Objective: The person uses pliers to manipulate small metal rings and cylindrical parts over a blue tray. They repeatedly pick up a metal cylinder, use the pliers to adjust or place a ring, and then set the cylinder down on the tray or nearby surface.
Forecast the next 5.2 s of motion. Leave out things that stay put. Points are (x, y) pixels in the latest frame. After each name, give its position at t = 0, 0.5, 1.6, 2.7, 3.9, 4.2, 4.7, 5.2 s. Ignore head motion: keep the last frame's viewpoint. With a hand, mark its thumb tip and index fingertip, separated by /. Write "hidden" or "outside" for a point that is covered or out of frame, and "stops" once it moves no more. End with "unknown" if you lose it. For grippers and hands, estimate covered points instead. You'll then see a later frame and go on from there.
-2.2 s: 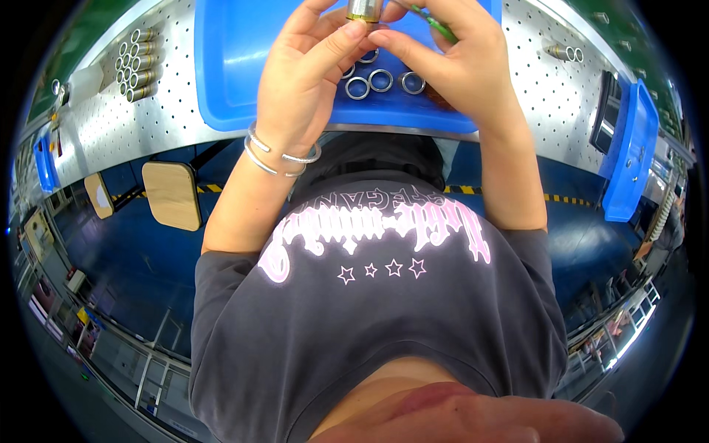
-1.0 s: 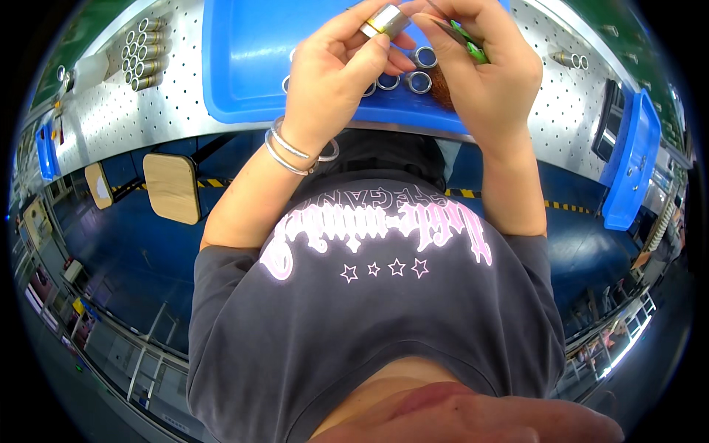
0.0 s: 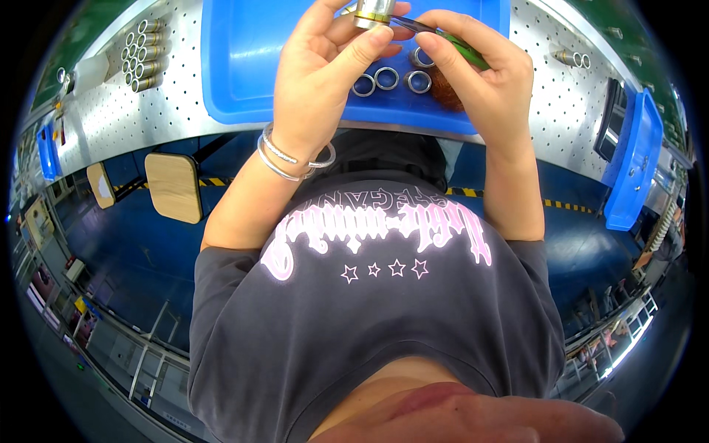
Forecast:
green-handled thread snips: (449, 41) (450, 43) (601, 65) (483, 34) (507, 19) (525, 23) (520, 16) (535, 4)
metal cylinder with yellow band: (583, 60) (583, 60) (586, 63) (391, 19) (410, 28) (410, 25) (412, 23) (429, 52)
left hand: (378, 30)/outside (384, 34)/outside (404, 51)/(430, 30) (392, 41)/outside (405, 48)/outside (407, 46)/outside (411, 45)/outside (429, 75)/(430, 12)
right hand: (418, 42)/(424, 25) (426, 43)/(427, 24) (584, 52)/(591, 54) (422, 33)/(419, 27) (454, 19)/(452, 16) (467, 14)/(463, 12) (448, 6)/(439, 10) outside

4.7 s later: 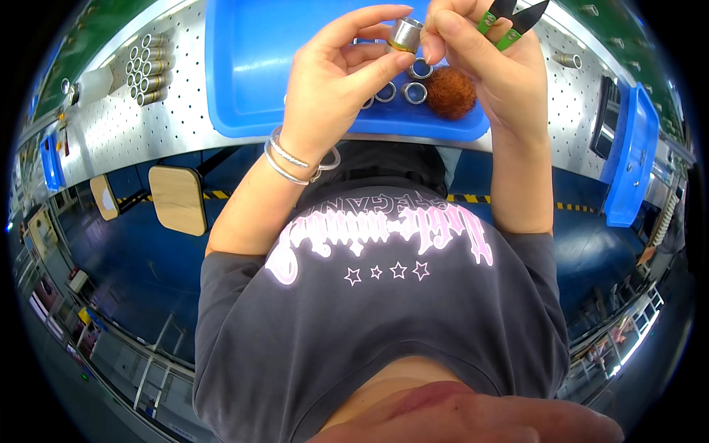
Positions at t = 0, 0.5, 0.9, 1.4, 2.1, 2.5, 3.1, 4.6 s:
green-handled thread snips: (506, 24) (521, 10) (571, 31) (595, 36) (464, 32) (448, 25) (446, 47) (454, 34)
metal cylinder with yellow band: (405, 37) (423, 64) (392, 34) (401, 44) (386, 28) (378, 22) (377, 23) (373, 27)
left hand: (406, 57)/(398, 14) (424, 85)/(423, 25) (386, 47)/(387, 10) (396, 59)/(399, 19) (375, 41)/(374, 9) (370, 35)/(364, 3) (372, 36)/outside (369, 34)/(366, 5)
right hand: (439, 19)/(430, 23) outside (549, 8)/outside outside (418, 42)/(409, 10) (414, 37)/(413, 8) (421, 52)/(422, 35) (417, 27)/(417, 13)

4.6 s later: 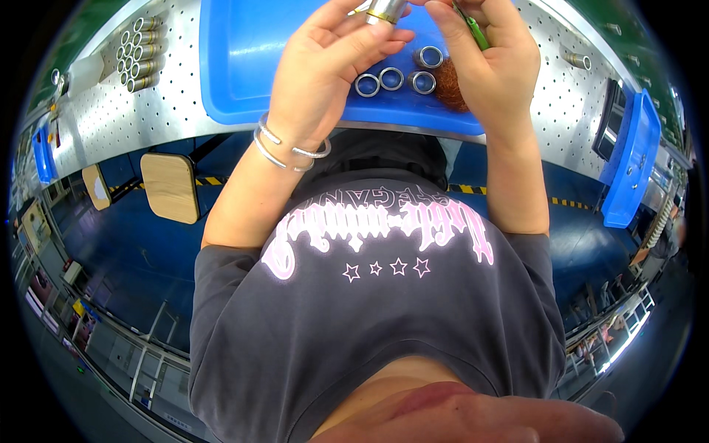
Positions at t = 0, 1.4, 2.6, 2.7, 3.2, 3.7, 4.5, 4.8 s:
green-handled thread snips: (472, 25) (457, 38) hidden hidden (597, 72) (496, 33) (526, 39) (529, 48)
metal cylinder with yellow band: (578, 60) (578, 60) hidden hidden (574, 54) (427, 36) (407, 18) (409, 15)
left hand: (381, 18)/outside (388, 23)/outside (396, 60)/(421, 54) (388, 59)/(416, 50) (424, 65)/(445, 56) (422, 61)/(419, 8) (393, 26)/outside (389, 23)/outside
right hand: (432, 14)/(433, 0) (431, 32)/(435, 19) outside outside (585, 59)/(586, 59) (444, 46)/(440, 26) (467, 29)/(461, 25) (467, 34)/(465, 27)

